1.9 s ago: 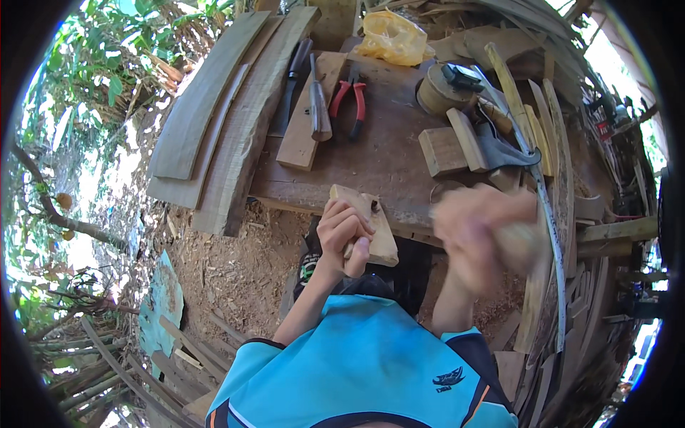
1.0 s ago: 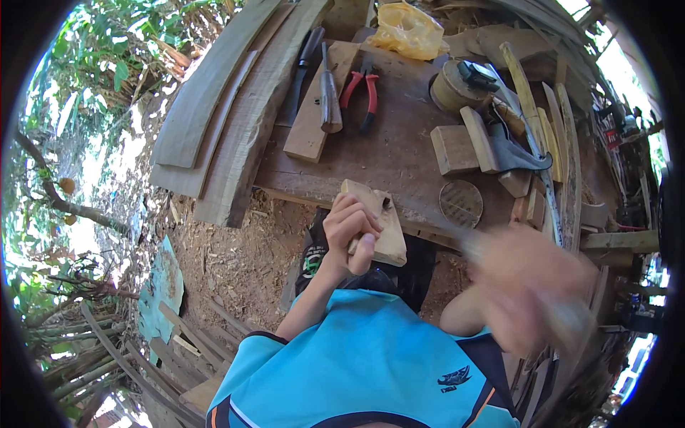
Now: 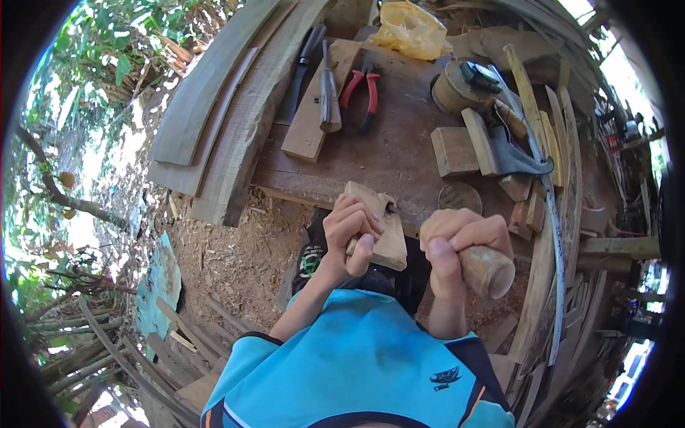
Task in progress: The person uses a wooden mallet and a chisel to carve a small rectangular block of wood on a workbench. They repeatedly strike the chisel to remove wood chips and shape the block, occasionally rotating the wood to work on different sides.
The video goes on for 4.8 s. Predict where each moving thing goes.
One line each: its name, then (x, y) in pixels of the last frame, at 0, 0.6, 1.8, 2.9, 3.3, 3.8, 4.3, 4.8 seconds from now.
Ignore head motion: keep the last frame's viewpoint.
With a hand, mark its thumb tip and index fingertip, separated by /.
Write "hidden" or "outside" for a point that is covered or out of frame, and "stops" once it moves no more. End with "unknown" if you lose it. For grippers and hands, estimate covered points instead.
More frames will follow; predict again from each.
small wooden block with a hole: (382, 225) (364, 219) (370, 226) (373, 228) (369, 231) (385, 209) (377, 204) (378, 208)
chisel with thick wooden handle: (455, 247) (431, 259) (480, 223) (464, 235) (472, 223) (452, 179) (469, 182) (468, 213)
left hand: (370, 239)/(364, 237) (342, 223)/(345, 224) (356, 242)/(356, 239) (361, 247)/(358, 243) (356, 254)/(355, 247) (377, 238)/(374, 226) (374, 220)/(373, 213) (375, 219)/(367, 215)
right hand: (439, 247)/(460, 249) (405, 300)/(433, 296) (532, 211)/(531, 220) (500, 236)/(510, 240) (472, 212)/(485, 213) (432, 165)/(451, 170) (496, 155)/(503, 164) (493, 190)/(503, 202)

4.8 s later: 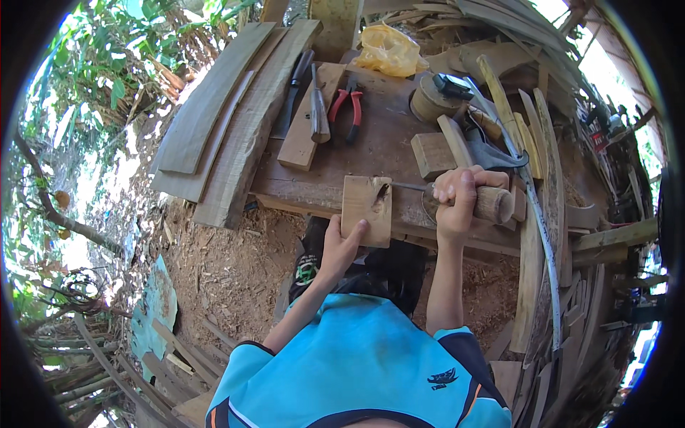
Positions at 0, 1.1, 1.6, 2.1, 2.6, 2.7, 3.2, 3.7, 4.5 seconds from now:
small wooden block with a hole: (367, 211) (370, 211) (367, 214) (350, 213) (372, 186) (372, 200) (385, 199) (372, 195) (351, 207)
chisel with thick wooden handle: (444, 194) (405, 237) (439, 210) (440, 218) (452, 211) (466, 224) (457, 223) (459, 233) (461, 229)
left hand: (365, 221)/(357, 219) (377, 223)/(371, 217) (368, 222)/(363, 219) (347, 224)/(324, 198) (363, 169)/(370, 166) (372, 170)/(376, 177) (381, 175)/(372, 196) (356, 166)/(354, 192) (316, 201)/(319, 222)
right hand: (464, 170)/(475, 181) (401, 257)/(428, 266) (476, 200)/(486, 208) (475, 205)/(492, 205) (481, 229)/(489, 198) (477, 231)/(494, 214) (458, 228)/(485, 232) (457, 246)/(483, 255) (478, 235)/(492, 235)

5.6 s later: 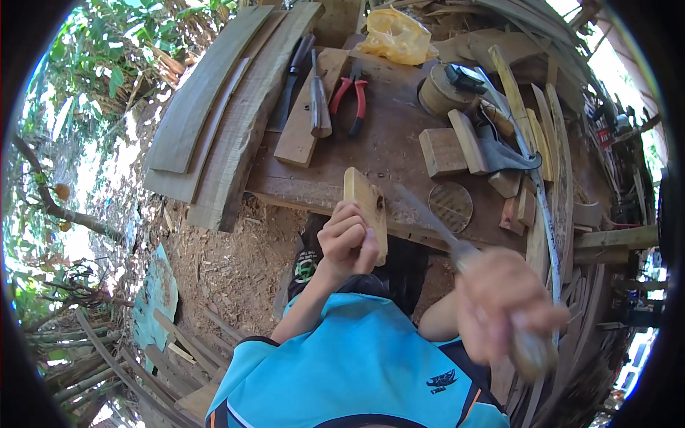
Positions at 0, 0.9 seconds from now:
chisel with thick wooden handle: (473, 265) (442, 267)
left hand: (362, 223)/(356, 241) (354, 223)/(342, 238)
right hand: (472, 303)/(511, 300) (428, 286)/(470, 278)

